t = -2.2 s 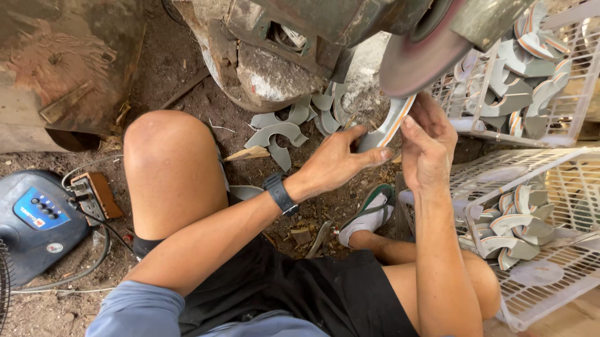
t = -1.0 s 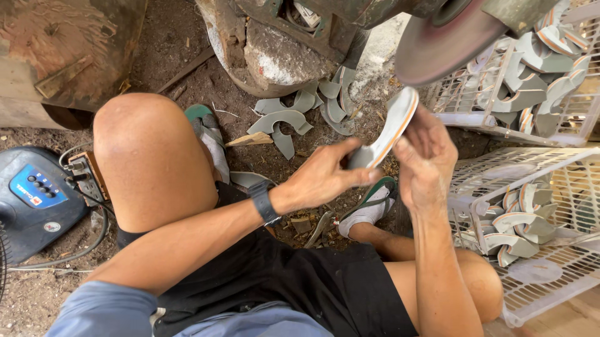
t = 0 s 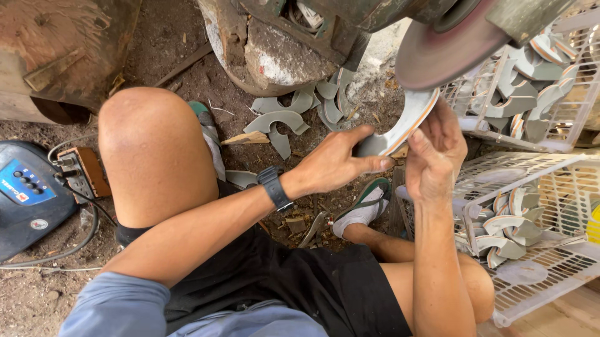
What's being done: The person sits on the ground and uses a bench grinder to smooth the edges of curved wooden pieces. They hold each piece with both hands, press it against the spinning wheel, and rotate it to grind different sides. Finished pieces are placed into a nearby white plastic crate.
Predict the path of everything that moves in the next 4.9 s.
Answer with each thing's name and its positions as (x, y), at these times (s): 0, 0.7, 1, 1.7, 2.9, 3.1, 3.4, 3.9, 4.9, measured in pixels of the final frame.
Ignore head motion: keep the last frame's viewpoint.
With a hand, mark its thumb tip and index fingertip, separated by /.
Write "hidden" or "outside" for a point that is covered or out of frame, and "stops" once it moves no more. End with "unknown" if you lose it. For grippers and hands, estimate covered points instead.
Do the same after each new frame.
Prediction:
curved grey wooden piece with orange stripe: (405, 126) (397, 115) (398, 127) (414, 139) (420, 103) (408, 106) (386, 118) (405, 105) (383, 114)
left hand: (389, 169)/(374, 136) (388, 148)/(376, 119) (374, 170)/(365, 137) (375, 141)/(381, 149) (420, 132)/(408, 113) (403, 143)/(396, 130) (375, 161)/(369, 155) (405, 138)/(396, 136) (380, 148)/(371, 151)
right hand: (414, 133)/(435, 94) (410, 114)/(429, 75) (399, 139)/(426, 98) (430, 136)/(456, 105) (438, 89)/(466, 56) (417, 102)/(437, 78) (384, 129)/(396, 107) (424, 95)/(445, 63) (394, 109)/(415, 79)

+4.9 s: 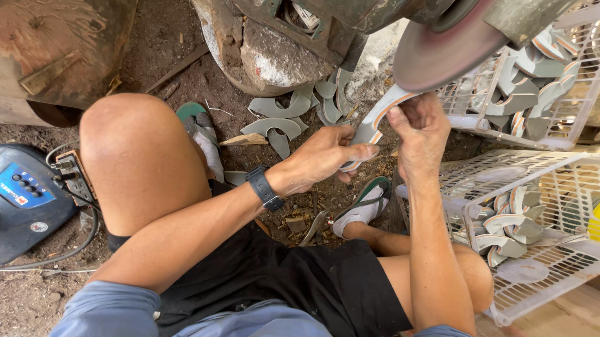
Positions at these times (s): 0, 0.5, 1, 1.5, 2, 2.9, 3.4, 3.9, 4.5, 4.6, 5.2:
curved grey wooden piece with orange stripe: (377, 114) (373, 119) (374, 112) (375, 112) (373, 113) (372, 130) hidden hidden (585, 56) stops
curved grey wooden piece with orange stripe: (273, 124) (273, 124) (273, 124) (273, 124) (273, 124) (273, 124) (273, 124) (273, 124) (335, 151) (368, 172) (466, 121)
left hand: (375, 149)/(366, 152) (361, 169)/(346, 148) (366, 152)/(362, 151) (369, 150)/(360, 153) (360, 161)/(347, 140) (344, 169)/(338, 132) (340, 135)/(336, 122) (345, 113)/(339, 102) (343, 143)/(337, 125) (348, 180)/(341, 139) (390, 156)/(381, 123)
right hand: (388, 110)/(409, 78) (380, 128)/(403, 97) (382, 111)/(400, 84) (385, 111)/(407, 80) (380, 123)/(404, 90) (406, 137)/(407, 120) (441, 130)/(436, 128) (281, 145)/(280, 139) (334, 160)/(329, 154) (364, 166)/(361, 156) (432, 120)/(452, 78)

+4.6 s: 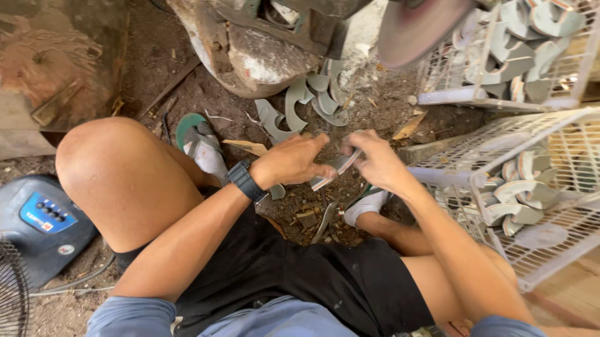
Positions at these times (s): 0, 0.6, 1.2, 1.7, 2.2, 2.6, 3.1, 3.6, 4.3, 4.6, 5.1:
curved grey wooden piece with orange stripe: (339, 166) (392, 104) (387, 76) (384, 73) (386, 83) (368, 121) (373, 107) (371, 111) (378, 85) (377, 94) (361, 143)
left hand: (335, 177)/(325, 139) (369, 149)/(359, 118) (385, 105)/(374, 97) (389, 96)/(380, 94) (386, 110)/(378, 103) (366, 158)/(358, 143) (374, 138)/(363, 117) (371, 143)/(365, 131) (386, 102)/(379, 98) (375, 129)/(367, 118) (350, 185)/(340, 140)
right hand: (353, 162)/(348, 153) (401, 108)/(416, 65) (409, 61)/(419, 20) (409, 54)/(414, 26) (404, 66)/(411, 35) (381, 118)/(392, 77) (394, 98)/(406, 60) (393, 103)/(402, 71) (408, 61)/(416, 33) (393, 87)/(400, 55) (374, 151)/(390, 107)

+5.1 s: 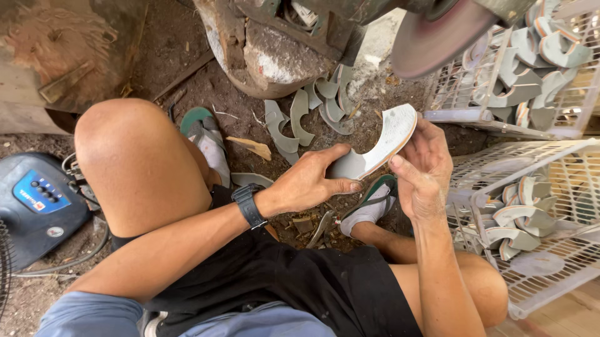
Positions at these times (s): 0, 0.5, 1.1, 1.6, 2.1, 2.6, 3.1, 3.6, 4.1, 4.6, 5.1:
curved grey wooden piece with orange stripe: (384, 148) (397, 143) (420, 94) (409, 99) (398, 100) (378, 115) (402, 95) (375, 112) (380, 105) (377, 107) (371, 108)
left hand: (362, 189)/(357, 142) (366, 136)/(371, 138) (402, 147)/(392, 117) (414, 127)/(407, 115) (399, 133)/(392, 123) (369, 163)/(361, 150) (404, 125)/(394, 108) (368, 157)/(359, 151) (379, 141)/(370, 132) (376, 145)/(362, 143) (367, 149)/(352, 138)
right hand: (392, 158)/(413, 115) (417, 142)/(433, 112) (420, 105)/(450, 67) (433, 80)/(464, 43) (410, 94)/(429, 64) (377, 130)/(392, 104) (425, 80)/(448, 44) (374, 123)/(390, 94) (392, 98)/(408, 68) (389, 104)/(404, 79) (382, 112)/(405, 78)

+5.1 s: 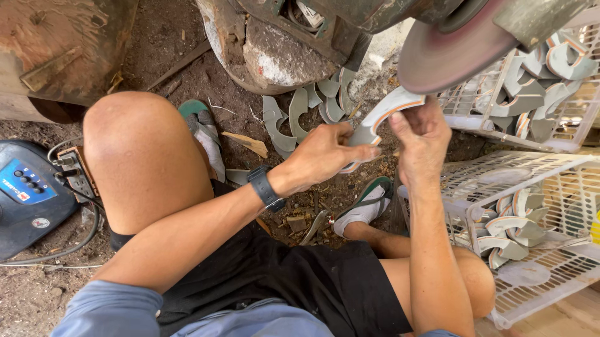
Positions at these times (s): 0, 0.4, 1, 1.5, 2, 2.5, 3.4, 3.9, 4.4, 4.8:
curved grey wooden piece with orange stripe: (379, 112) (377, 115) (373, 137) (425, 119) (486, 99) (560, 74) stops
curved grey wooden piece with orange stripe: (334, 110) (334, 110) (334, 110) (334, 110) (334, 110) (352, 155) (429, 102) (425, 84) (425, 86) (422, 98)
left hand: (376, 154)/(359, 143) (370, 160)/(357, 152) (351, 174)/(346, 137) (339, 146)/(334, 133) (352, 122)/(348, 111) (340, 159)/(346, 138) (407, 140)/(389, 116) (417, 111)/(397, 101) (428, 107)/(409, 104) (410, 136)/(392, 119)
right hand: (392, 118)/(415, 83) (386, 120)/(405, 90) (408, 139)/(404, 128) (443, 131)/(439, 129) (330, 118)/(344, 101) (351, 172)/(349, 156) (446, 103)/(457, 65) (454, 70)/(459, 38) (454, 66)/(461, 41) (437, 93)/(443, 64)

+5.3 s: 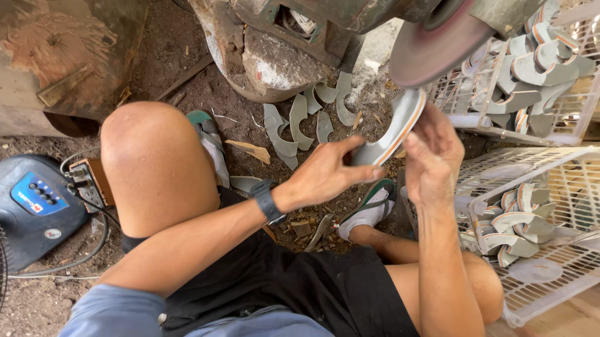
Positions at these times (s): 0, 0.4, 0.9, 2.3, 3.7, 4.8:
curved grey wooden piece with orange stripe: (397, 133) (402, 116) (401, 119) (392, 131) (425, 98) (411, 99)
left hand: (379, 178)/(366, 149) (390, 158)/(377, 134) (393, 155)/(374, 128) (381, 169)/(366, 134) (399, 151)/(383, 120) (410, 134)/(398, 123)
right hand: (407, 139)/(421, 100) (418, 117)/(431, 81) (419, 115)/(426, 82) (406, 136)/(420, 96) (424, 110)/(446, 73) (421, 90)/(447, 55)

